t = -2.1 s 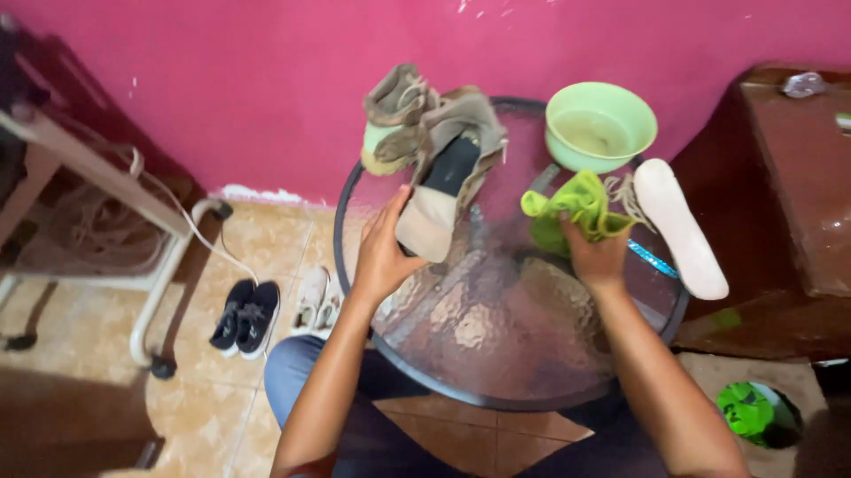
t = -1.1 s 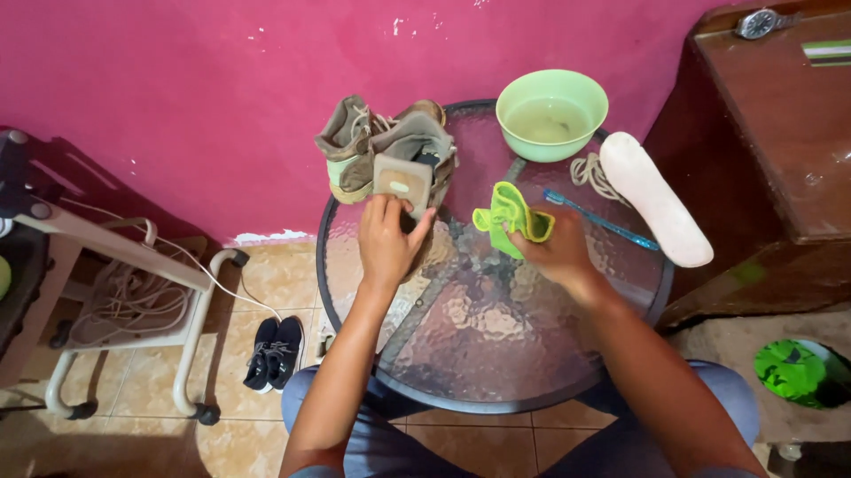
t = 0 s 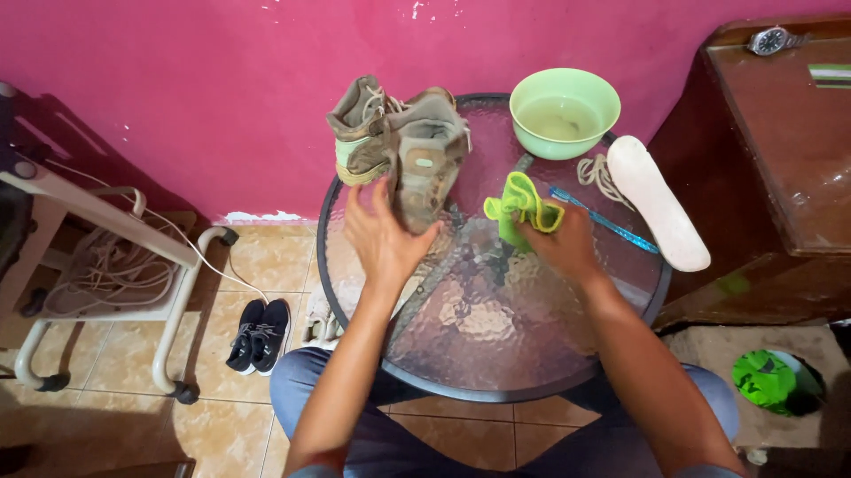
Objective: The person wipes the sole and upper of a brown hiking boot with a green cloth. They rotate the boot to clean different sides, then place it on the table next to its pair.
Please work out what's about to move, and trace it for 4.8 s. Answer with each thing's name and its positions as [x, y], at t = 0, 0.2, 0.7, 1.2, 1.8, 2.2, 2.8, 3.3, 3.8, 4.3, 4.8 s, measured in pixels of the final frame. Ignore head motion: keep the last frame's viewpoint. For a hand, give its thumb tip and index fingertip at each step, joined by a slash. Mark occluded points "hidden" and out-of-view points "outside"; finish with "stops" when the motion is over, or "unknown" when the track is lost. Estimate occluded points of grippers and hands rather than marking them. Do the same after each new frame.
brown hiking boot without laces: [425, 162] [424, 175] [427, 197] [430, 179] [430, 217] [421, 222] [438, 187] [440, 188] [437, 171] [436, 171] [448, 171]
green cleaning cloth: [523, 210] [544, 195] [525, 188] [422, 245] [479, 190] [456, 212] [389, 258] [431, 262] [437, 245] [444, 236] [418, 244]
left hand: [439, 225]/[381, 180] [420, 250]/[392, 209] [383, 240]/[367, 221] [376, 242]/[366, 226] [413, 268]/[392, 243] [412, 271]/[391, 246] [413, 275]/[384, 244] [416, 280]/[395, 243] [412, 274]/[390, 237] [405, 267]/[389, 230] [402, 268]/[384, 239]
right hand: [523, 223]/[534, 220] [533, 204]/[538, 195] [499, 199]/[511, 184] [405, 288]/[387, 248] [439, 210]/[457, 164] [465, 219]/[459, 184] [375, 322]/[348, 289] [434, 289]/[430, 274] [432, 284]/[397, 249] [450, 246]/[441, 238] [408, 268]/[404, 262]

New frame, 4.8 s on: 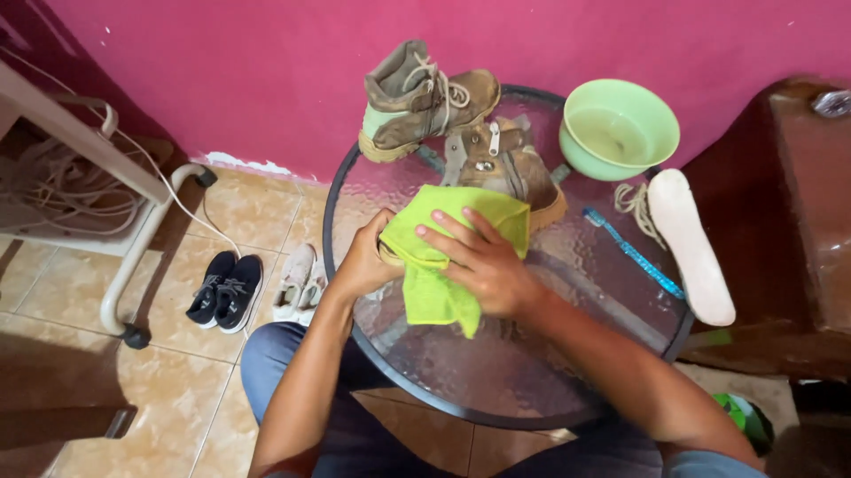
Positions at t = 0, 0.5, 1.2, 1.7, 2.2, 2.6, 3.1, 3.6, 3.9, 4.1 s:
brown hiking boot without laces: [492, 173] [477, 205] [471, 244] [501, 247] [498, 249] [490, 233] [453, 206] [452, 203] [446, 208] [443, 197]
green cleaning cloth: [449, 250] [612, 208] [550, 216] [745, 193] [616, 204] [640, 300] [596, 210] [550, 216] [632, 201] [578, 199]
left hand: [419, 268]/[405, 232] [422, 272]/[414, 229] [438, 292]/[428, 255] [440, 295]/[438, 273] [447, 295]/[440, 264] [445, 291]/[438, 260] [397, 262]/[390, 225] [400, 251]/[390, 209] stops
right hand: [434, 275]/[430, 267] [599, 196]/[602, 196] [474, 224]/[497, 242] [706, 204]/[685, 175] [602, 178]/[584, 208] [596, 260]/[562, 225] [608, 207]/[608, 202] [525, 230]/[525, 217] [596, 182]/[588, 187] [516, 206]/[523, 181]

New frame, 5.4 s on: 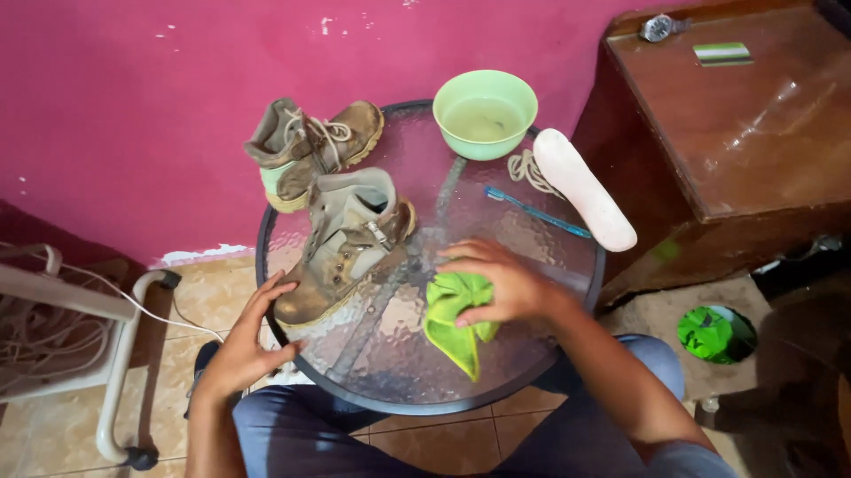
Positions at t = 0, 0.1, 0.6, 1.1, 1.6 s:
brown hiking boot without laces: [346, 250] [341, 250] [353, 219] [366, 209] [390, 213]
green cleaning cloth: [459, 316] [451, 323] [435, 321] [448, 333] [448, 333]
left hand: [303, 345]/[296, 287] [324, 342]/[295, 275] [320, 286]/[304, 244] [317, 254]/[284, 230] [411, 307]/[358, 222]
right hand: [458, 325]/[438, 271] [460, 334]/[445, 290] [466, 312]/[457, 272] [457, 294]/[463, 234] [397, 274]/[428, 209]

